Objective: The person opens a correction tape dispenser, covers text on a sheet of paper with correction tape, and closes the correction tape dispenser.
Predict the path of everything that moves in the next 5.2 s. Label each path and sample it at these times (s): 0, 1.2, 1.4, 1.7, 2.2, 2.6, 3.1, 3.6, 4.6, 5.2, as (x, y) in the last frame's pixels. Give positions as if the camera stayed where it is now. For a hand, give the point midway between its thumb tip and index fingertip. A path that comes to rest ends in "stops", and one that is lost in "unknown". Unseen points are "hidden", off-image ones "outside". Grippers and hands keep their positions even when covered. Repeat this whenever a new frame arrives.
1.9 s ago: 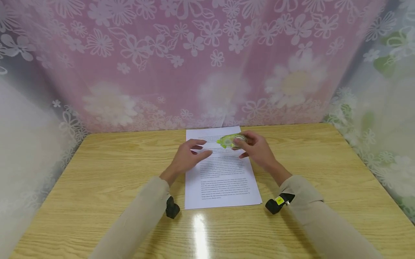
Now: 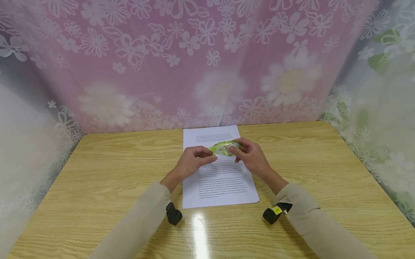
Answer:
green correction tape dispenser: (225, 148) (224, 153) (225, 153) (225, 153) (223, 151) (223, 151) (221, 153) (219, 154) (186, 142) (170, 150)
left hand: (220, 157) (215, 156) (215, 156) (214, 154) (211, 147) (217, 152) (220, 152) (219, 153) (188, 138) (174, 147)
right hand: (233, 146) (232, 151) (232, 151) (231, 151) (231, 148) (229, 148) (226, 151) (225, 152) (242, 139) (250, 141)

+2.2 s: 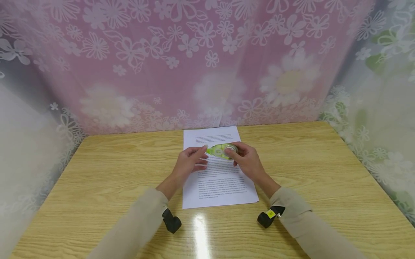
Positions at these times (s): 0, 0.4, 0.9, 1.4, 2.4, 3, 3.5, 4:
green correction tape dispenser: (222, 151) (222, 151) (220, 153) (219, 155) (186, 143) (170, 150) (171, 157) hidden
left hand: (210, 148) (217, 152) (219, 153) (219, 153) (188, 139) (174, 147) (174, 152) unknown
right hand: (230, 149) (228, 148) (225, 151) (225, 153) (241, 140) (249, 141) (252, 144) unknown

